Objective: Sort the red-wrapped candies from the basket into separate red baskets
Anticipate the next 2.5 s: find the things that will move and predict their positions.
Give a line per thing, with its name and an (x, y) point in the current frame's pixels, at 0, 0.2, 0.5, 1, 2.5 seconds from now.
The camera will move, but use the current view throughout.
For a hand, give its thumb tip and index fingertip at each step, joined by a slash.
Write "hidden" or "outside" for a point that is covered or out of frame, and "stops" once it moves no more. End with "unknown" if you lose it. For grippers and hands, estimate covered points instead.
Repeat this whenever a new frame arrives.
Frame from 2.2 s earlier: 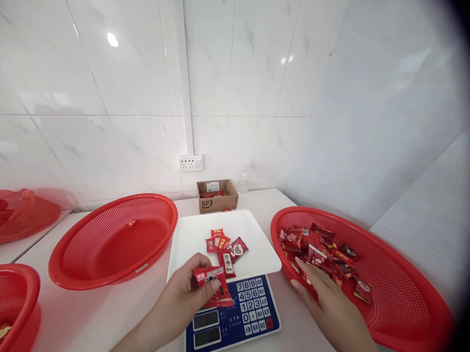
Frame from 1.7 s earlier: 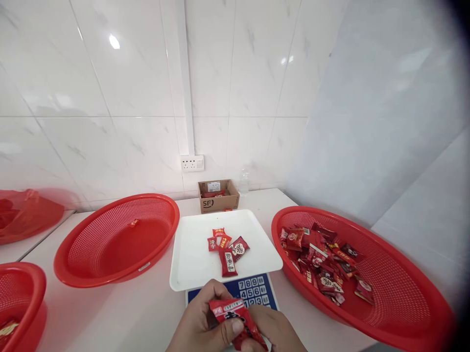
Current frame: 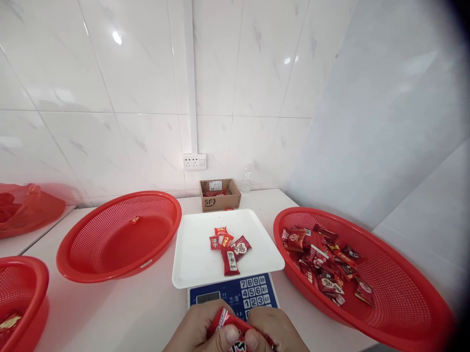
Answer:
red candy packet with white stripe: (234, 332) (227, 336) (162, 252) (130, 257) (130, 257)
left hand: (240, 330)/(233, 342) (234, 321)/(225, 342) (160, 242)/(156, 237) (204, 249)/(215, 236) (150, 213)/(152, 215)

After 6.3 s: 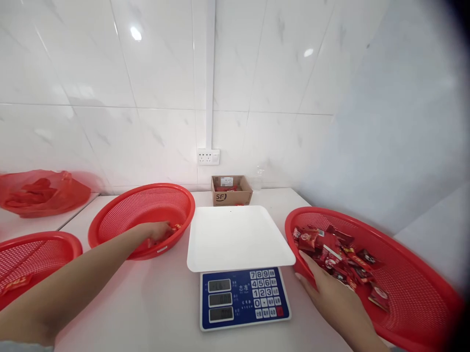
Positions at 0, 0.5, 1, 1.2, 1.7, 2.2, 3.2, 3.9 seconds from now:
maroon candy packet with pale characters: hidden hidden hidden hidden (288, 219) (201, 233) (203, 250) (199, 251)
red candy with gold characters: hidden hidden hidden hidden hidden (242, 225) (244, 235) (247, 238)
right hand: (302, 270)/(300, 252) (320, 273)/(309, 257) unknown

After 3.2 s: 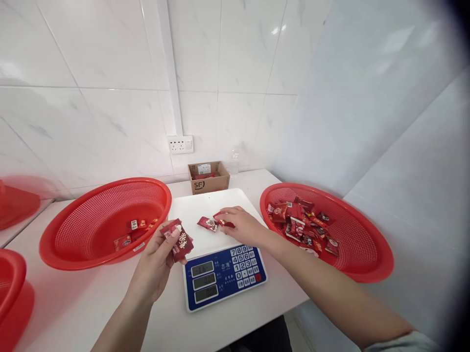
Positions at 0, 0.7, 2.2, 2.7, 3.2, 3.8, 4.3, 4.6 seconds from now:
maroon candy packet with pale characters: (178, 241) (174, 243) (173, 259) (170, 260) (168, 261) (170, 260) (163, 264) (161, 263)
left hand: (181, 229)/(181, 223) (178, 232)/(177, 227) (179, 249)/(175, 238) (177, 250)/(175, 239) (174, 250)/(171, 240) (173, 250)/(171, 240) (170, 250)/(170, 242) (168, 249)/(168, 243)
right hand: (221, 228)/(215, 220) (230, 223)/(224, 214) (317, 250)/(310, 235) (306, 233)/(307, 232) unknown

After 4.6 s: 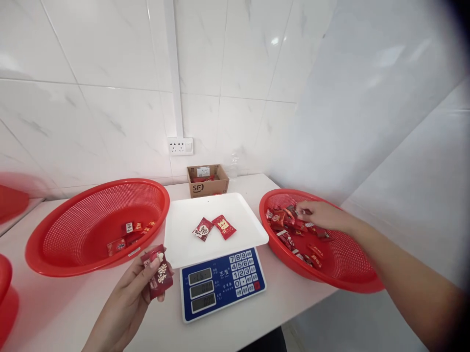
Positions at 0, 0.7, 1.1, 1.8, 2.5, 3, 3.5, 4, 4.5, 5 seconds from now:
maroon candy packet with pale characters: (159, 272) (146, 284) (140, 287) (140, 285) (146, 285) (181, 303) (213, 330) (187, 310) (181, 312) (180, 314)
left hand: (166, 256)/(166, 249) (150, 267)/(153, 257) (143, 268)/(148, 261) (145, 267)/(150, 259) (150, 265)/(154, 257) (189, 295)/(187, 294) (234, 348)/(214, 326) (197, 313)/(191, 316) (191, 315)/(187, 318) (190, 317)/(186, 317)

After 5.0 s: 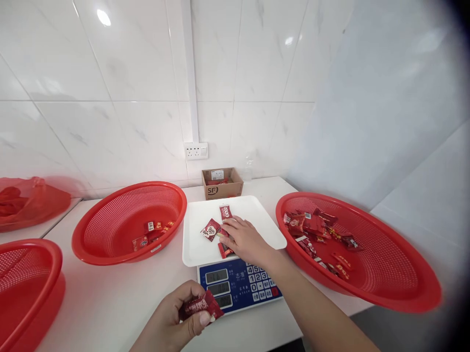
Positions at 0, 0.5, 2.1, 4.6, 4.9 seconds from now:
maroon candy packet with pale characters: (201, 307) (195, 309) (264, 314) (334, 261) (317, 253)
red plastic mesh basket: (130, 223) (130, 223) (130, 223) (135, 215) (138, 213)
left hand: (211, 309)/(206, 311) (205, 309)/(201, 312) (223, 311)/(219, 304) (134, 249)/(135, 243) (191, 226)/(192, 216)
right hand: (221, 236)/(220, 229) (222, 224)/(223, 217) (269, 310)/(265, 316) (323, 252)/(324, 258) (308, 246)/(310, 250)

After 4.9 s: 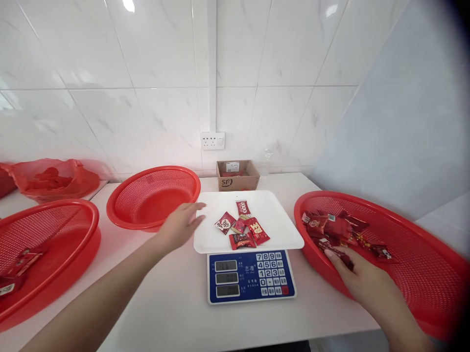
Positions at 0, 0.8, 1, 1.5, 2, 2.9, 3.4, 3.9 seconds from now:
red candy with gold characters: (257, 231) (257, 231) (257, 231) (257, 231) (257, 231) (257, 231) (257, 231) (230, 201)
red and black candy: (242, 241) (242, 241) (247, 241) (188, 193) hidden hidden hidden hidden
pink and gold candy: (239, 226) (239, 226) (239, 226) (239, 226) (237, 217) (166, 206) stops
left hand: (203, 214)/(205, 205) (233, 225)/(232, 223) (254, 251)/(252, 241) (195, 194)/(192, 192) (238, 223)/(244, 217) (233, 210)/(244, 208) (218, 203)/(220, 196) (225, 211)/(233, 207)

